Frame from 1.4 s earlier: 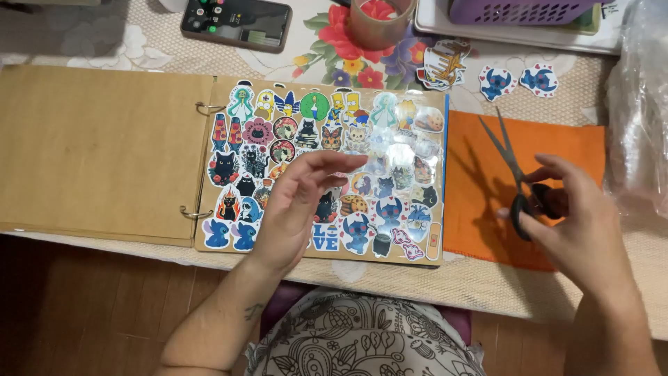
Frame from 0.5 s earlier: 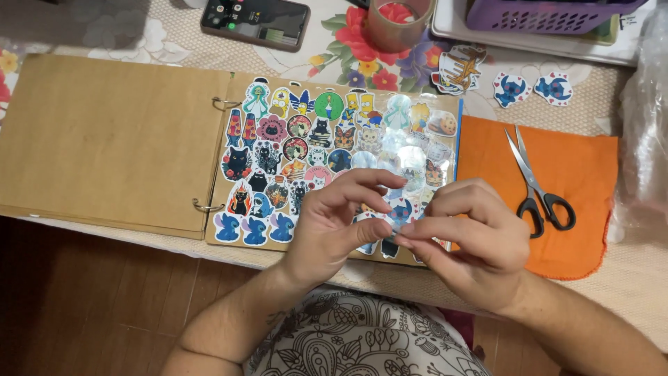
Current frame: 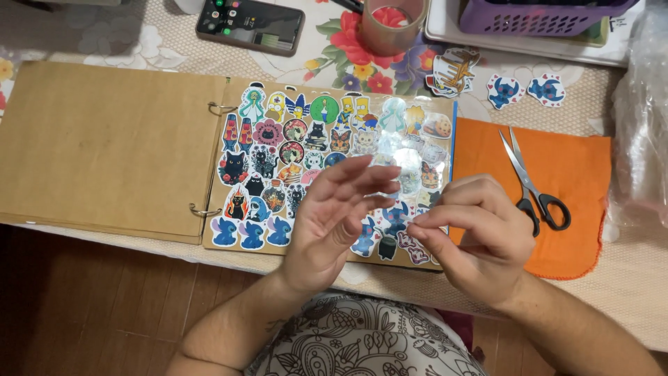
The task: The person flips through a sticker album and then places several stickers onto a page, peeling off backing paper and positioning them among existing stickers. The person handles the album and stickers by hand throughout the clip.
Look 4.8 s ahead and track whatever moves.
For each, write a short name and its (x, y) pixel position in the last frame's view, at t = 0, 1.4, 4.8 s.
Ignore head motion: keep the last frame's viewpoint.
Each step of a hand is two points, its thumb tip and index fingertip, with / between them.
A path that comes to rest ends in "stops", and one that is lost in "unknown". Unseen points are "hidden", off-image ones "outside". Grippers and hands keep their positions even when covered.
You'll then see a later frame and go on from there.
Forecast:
left hand: (358, 221)/(370, 161) (376, 258)/(382, 245) (126, 174)/(55, 150)
right hand: (411, 226)/(420, 220) (498, 157)/(506, 145) (440, 191)/(450, 159)

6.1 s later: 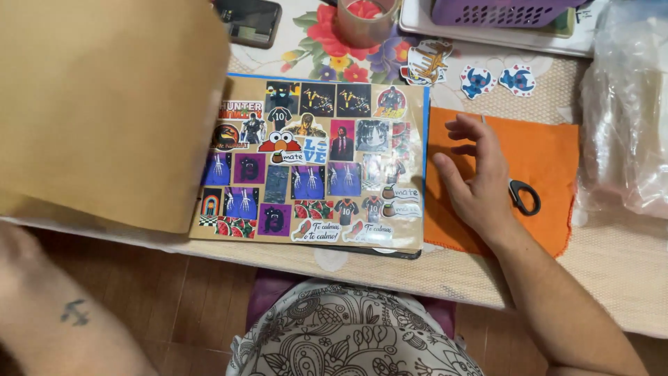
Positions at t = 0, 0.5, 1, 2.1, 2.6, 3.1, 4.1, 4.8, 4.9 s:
ring-bound sticker album: hidden (305, 167) (305, 167) (238, 64) (245, 76) (252, 89) (372, 198) stops
right hand: (438, 152)/(459, 114) (433, 155)/(464, 107) (290, 151)/(287, 127) (359, 141)/(363, 113) (338, 124)/(316, 143) (411, 143)/(395, 151) (482, 216)/(481, 190) (531, 208)/(534, 189) (544, 178)/(541, 170)

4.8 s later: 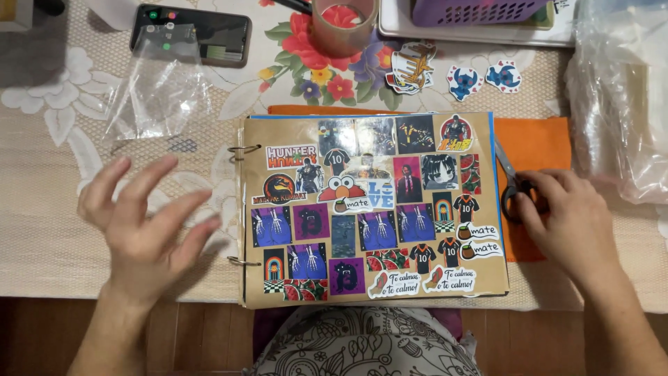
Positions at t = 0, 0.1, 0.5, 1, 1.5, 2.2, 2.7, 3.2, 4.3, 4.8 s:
ring-bound sticker album: (373, 209) (373, 209) (373, 209) (373, 209) (373, 209) (361, 201) stops
left hand: (225, 220)/(210, 194) (237, 164)/(230, 143) (257, 109)/(263, 96) (285, 171)/(293, 130) (289, 171)/(289, 124) (263, 141)/(226, 134) (267, 132)/(237, 119) (276, 147)/(274, 125) (284, 143)/(277, 123) (266, 119)/(271, 107)
right hand: (521, 199)/(522, 179) (532, 169)/(529, 161) (390, 145)/(382, 130) (307, 197)/(296, 166) (359, 158)/(359, 136) (474, 148)/(489, 118) (442, 153)/(446, 124) (356, 198)/(352, 166) (306, 285)/(302, 247) (299, 204)/(291, 180)

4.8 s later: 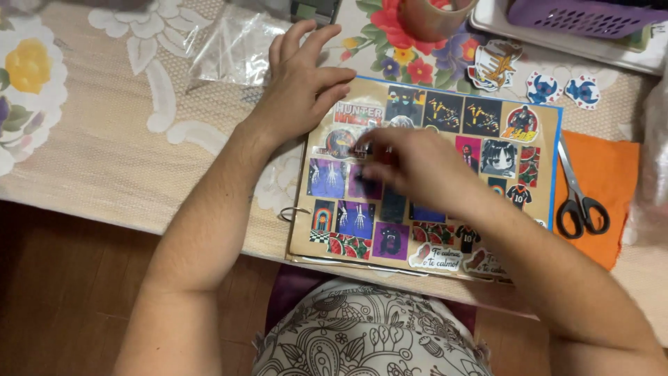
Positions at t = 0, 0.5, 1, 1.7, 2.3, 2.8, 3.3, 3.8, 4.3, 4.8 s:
red Hunter logo sticker: (359, 114) (346, 114) (356, 112) (570, 76) (557, 126) (576, 161) (591, 151) stops
blue Stitch sticker with hearts: (543, 89) (543, 89) (543, 89) (543, 89) (543, 89) (543, 89) (543, 89) (538, 90) (535, 92) (502, 115)
left hand: (349, 89)/(355, 79) (343, 153)/(345, 108) (340, 155)/(357, 95) (362, 105)/(360, 73) (405, 163)/(414, 122) (373, 132)/(375, 42) (379, 147)/(401, 64) (377, 119)/(382, 50) (328, 70)/(328, 45) (397, 140)/(391, 107)
right hand: (366, 174)/(361, 151) (349, 126)/(355, 109) (356, 111)/(356, 110) (566, 79)/(577, 67) (564, 145)/(560, 148) (555, 151)/(543, 137) (441, 113)/(441, 97) (509, 88)/(505, 80) (539, 107)/(556, 60) (525, 140)/(519, 121)

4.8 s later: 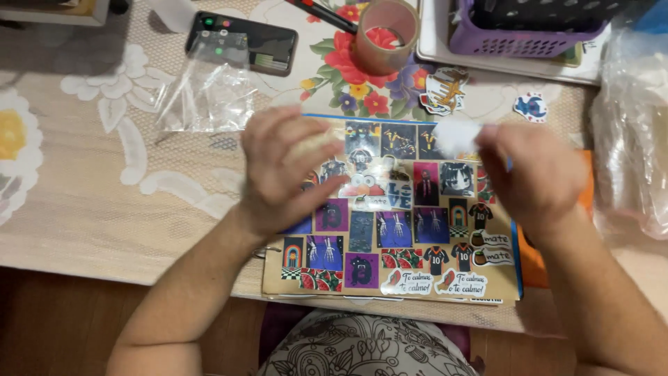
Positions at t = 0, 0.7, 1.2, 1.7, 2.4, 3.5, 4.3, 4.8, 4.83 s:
blue Stitch sticker with hearts: (457, 137) (368, 247) (362, 247) (314, 152) (310, 136) (314, 139) (310, 134) stops
left hand: (351, 177)/(340, 148) (342, 240)/(358, 236) (333, 228)/(361, 235) (321, 150)/(316, 149) (298, 180)/(283, 121) (304, 161)/(309, 148) (322, 216)/(323, 133) stops
right hand: (482, 157)/(474, 141) (396, 245)/(378, 238) (397, 246)/(367, 243) (339, 161)/(339, 149) (325, 128)/(324, 105) (332, 139)/(328, 138) (338, 177)/(339, 155) (343, 168)/(346, 167) (343, 168)/(346, 167)

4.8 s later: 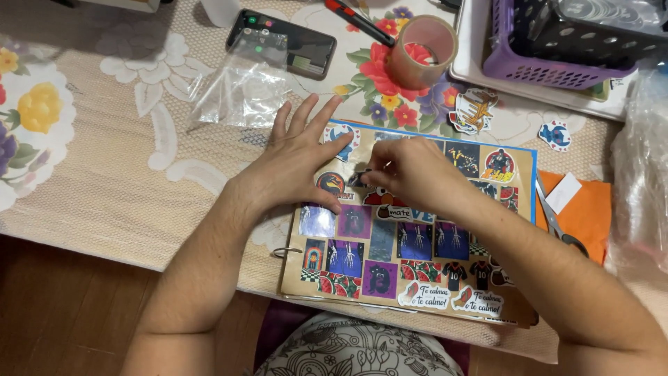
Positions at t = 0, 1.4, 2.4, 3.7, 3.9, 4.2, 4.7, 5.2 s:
blue Stitch sticker with hearts: (554, 135) (554, 135) (554, 135) (554, 135) (554, 135) (551, 130) (525, 144) (415, 204)
Mortal Kombat dragon logo sticker: (331, 186) (331, 186) (319, 187) (513, 124) stops
dark armored fighter sticker: (358, 178) (361, 144) (367, 145) stops
left hand: (345, 222)/(351, 141) (344, 220)/(351, 140) (305, 224)/(338, 131) (337, 132)/(353, 97) (346, 135)/(353, 110) (351, 143)/(352, 109) (373, 186)/(368, 139) (393, 226)/(397, 241)
right hand: (370, 176)/(372, 176) (369, 148)/(373, 138) (329, 180)/(339, 178) (601, 110)/(605, 102) (598, 163)/(607, 153) (539, 136)/(571, 137) (522, 153)/(522, 154) (428, 227)/(414, 222)

